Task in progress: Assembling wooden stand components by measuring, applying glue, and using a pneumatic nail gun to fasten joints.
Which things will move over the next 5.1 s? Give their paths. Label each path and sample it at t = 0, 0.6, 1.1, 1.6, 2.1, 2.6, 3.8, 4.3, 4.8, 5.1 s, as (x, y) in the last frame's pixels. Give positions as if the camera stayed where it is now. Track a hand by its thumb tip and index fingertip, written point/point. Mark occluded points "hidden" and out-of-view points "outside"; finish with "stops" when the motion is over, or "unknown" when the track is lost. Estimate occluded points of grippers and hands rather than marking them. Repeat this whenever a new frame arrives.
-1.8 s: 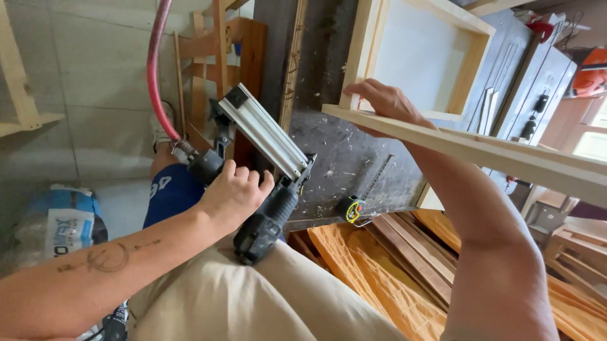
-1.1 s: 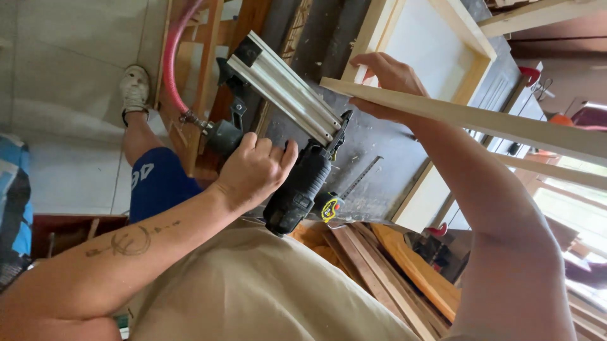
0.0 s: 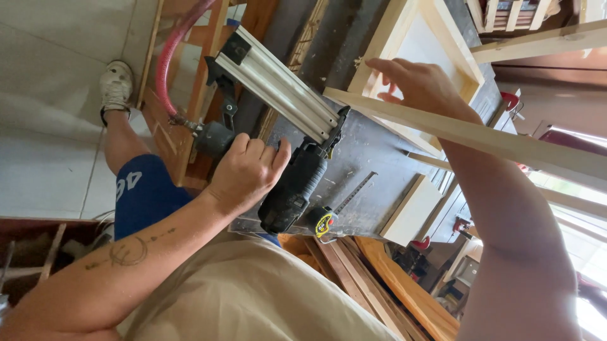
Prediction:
pneumatic nail gun with red hose: (288, 147) (291, 143) (290, 143) (290, 144) (290, 140) (286, 142) (291, 133) stops
wooden stand frame: (455, 130) (448, 134) (448, 132) (448, 129) (449, 127) (451, 126) (452, 121) stops
left hand: (275, 148)/(285, 141) (272, 146)/(285, 138) (273, 143)/(283, 138) (275, 145)/(284, 135) (274, 140)/(285, 133) (271, 144)/(286, 132) (270, 139)/(285, 124) (270, 140)/(279, 130) (267, 137)/(280, 123) (268, 134)/(283, 122)
right hand: (387, 91)/(373, 64) (386, 6)/(386, 24) outside/(382, 12) outside/(383, 5) outside/(381, 9) outside/(383, 8) outside/(386, 3) outside/(384, 2) outside/(384, 4) outside/(382, 6)

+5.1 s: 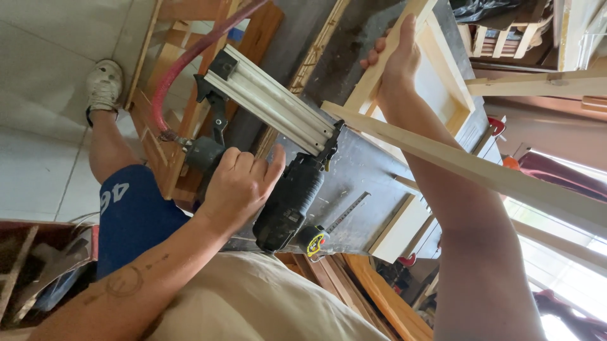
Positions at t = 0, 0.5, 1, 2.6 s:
pneumatic nail gun with red hose: (284, 157) (273, 157) (264, 165) (275, 201)
wooden stand frame: (451, 158) (455, 159) (470, 176) outside
left hand: (263, 159)/(279, 148) (252, 158)/(276, 149) (252, 173)/(273, 166) (227, 216)/(262, 199)
right hand: (410, 18)/(384, 39) (412, 22)/(381, 43) (404, 79)/(364, 81) (271, 187)/(267, 168)

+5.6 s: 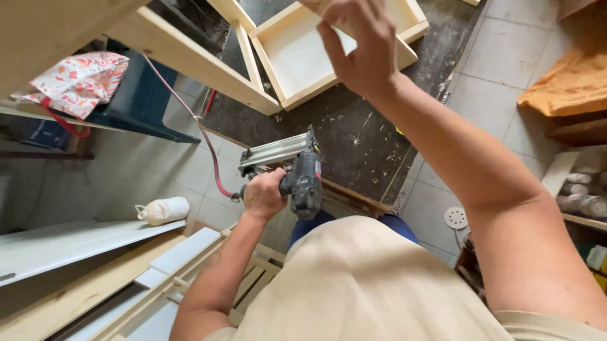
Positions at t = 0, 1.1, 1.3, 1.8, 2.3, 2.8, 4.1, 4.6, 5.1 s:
pneumatic nail gun with red hose: (294, 172) (262, 160) (261, 154) (261, 153) (263, 150) (268, 154) (174, 177) (149, 154) (135, 125)
wooden stand frame: (180, 47) (278, 27) (273, 40) (256, 47) (254, 36) (251, 36) (311, 55) (311, 94) (309, 102)
left hand: (284, 182)/(283, 180) (262, 174)/(263, 162) (264, 169)/(263, 158) (263, 164)/(261, 155) (268, 162)/(264, 152) (275, 169)/(266, 154) (168, 190)/(167, 171) (142, 158)/(147, 148) (130, 127)/(133, 113)
right hand: (327, 32)/(327, 39) (241, 67)/(252, 67) (234, 51)/(239, 52) (219, 47)/(225, 86) (225, 40)/(230, 78) (223, 34)/(227, 71) (272, 59)/(273, 79) (283, 78)/(281, 84) (275, 136)/(271, 139)

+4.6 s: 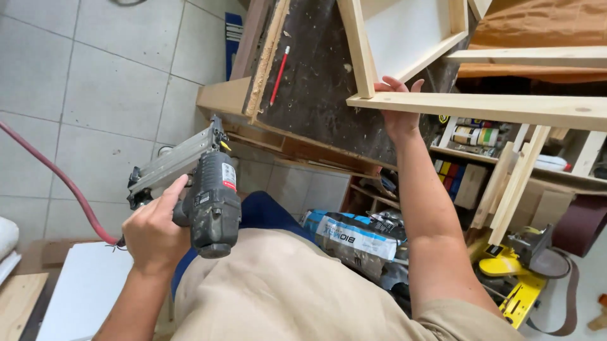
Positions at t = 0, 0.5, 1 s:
pneumatic nail gun with red hose: (197, 188) (218, 151) outside
wooden stand frame: (455, 104) (424, 103) (424, 103)
left hand: (182, 199)/(184, 177) (209, 156)/(204, 126) outside
right hand: (425, 81)/(384, 75) (359, 131)/(350, 133) (291, 123)/(285, 127)

